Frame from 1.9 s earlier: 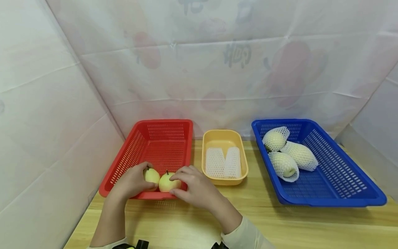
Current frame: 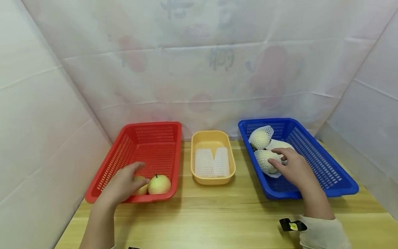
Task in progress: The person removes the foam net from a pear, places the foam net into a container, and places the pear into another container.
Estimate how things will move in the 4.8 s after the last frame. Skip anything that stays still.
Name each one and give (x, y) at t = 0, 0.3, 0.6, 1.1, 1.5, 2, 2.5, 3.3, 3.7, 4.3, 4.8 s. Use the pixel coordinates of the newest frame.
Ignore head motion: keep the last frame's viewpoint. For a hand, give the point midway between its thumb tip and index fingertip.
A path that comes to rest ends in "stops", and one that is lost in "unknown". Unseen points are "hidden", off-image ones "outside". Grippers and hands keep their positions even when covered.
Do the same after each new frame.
yellow pear: (269, 162) (269, 162) (270, 163) (270, 164) (268, 165) (269, 168) (273, 161) (251, 170) (242, 172) (221, 195) (216, 198)
white foam net: (269, 163) (269, 163) (269, 163) (270, 166) (268, 167) (269, 169) (273, 162) (251, 168) (242, 170) (221, 194) (217, 196)
left hand: (148, 174) (160, 169) (194, 173) (247, 186) (264, 182) (260, 175) (253, 167) (244, 163) (240, 164) (225, 184) (221, 190)
right hand: (273, 157) (273, 161) (271, 164) (271, 166) (274, 171) (271, 169) (276, 160) (251, 169) (242, 170) (223, 182) (217, 189)

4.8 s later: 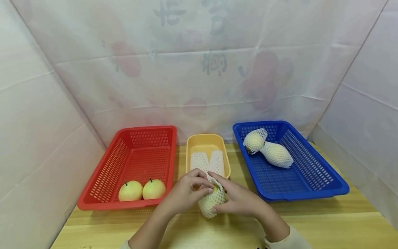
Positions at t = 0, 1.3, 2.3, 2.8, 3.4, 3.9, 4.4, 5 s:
yellow pear: (211, 201) (210, 209) stops
left hand: (216, 193) (217, 204) (217, 204) (215, 203) (214, 205) (214, 204) (209, 204) (210, 201)
right hand: (213, 192) (212, 203) (214, 202) (214, 205) (218, 205) (219, 203) (217, 200) (218, 196)

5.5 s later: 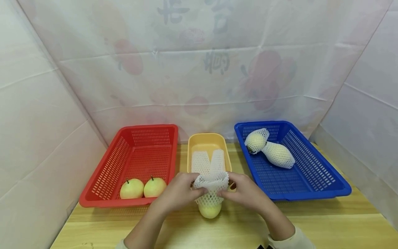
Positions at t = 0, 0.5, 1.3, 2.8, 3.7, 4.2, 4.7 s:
white foam net: (210, 189) (211, 179) (211, 174) (210, 173) (218, 165) (219, 157) (205, 154)
left hand: (209, 194) (206, 182) (207, 174) (206, 172) (219, 192) (217, 203) (219, 205)
right hand: (219, 189) (224, 179) (228, 178) (226, 178) (234, 170) (235, 162) (216, 154)

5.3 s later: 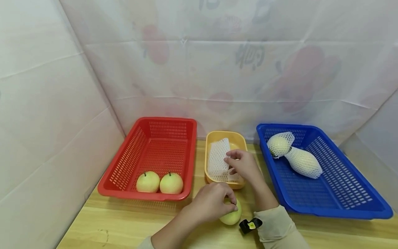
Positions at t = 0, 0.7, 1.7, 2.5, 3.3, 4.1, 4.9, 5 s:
right hand: (229, 158) (231, 159) (219, 172) (222, 171) (219, 173) (220, 170) (227, 179) (230, 183)

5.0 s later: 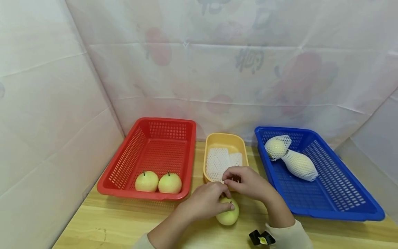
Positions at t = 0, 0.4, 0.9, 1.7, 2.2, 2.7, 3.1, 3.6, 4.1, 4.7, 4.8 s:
yellow pear: (228, 212) (230, 212) (233, 200) (205, 159) (183, 151) (155, 147) (138, 154) (138, 166) (140, 168) (136, 168) (136, 168)
left hand: (236, 207) (237, 219) (243, 207) (210, 155) (190, 147) (158, 142) (139, 149) (143, 163) (141, 165) (160, 146) (177, 146)
right hand: (228, 184) (235, 210) (235, 195) (213, 160) (188, 154) (181, 167) (177, 174) (175, 180) (176, 183) (204, 167) (216, 161)

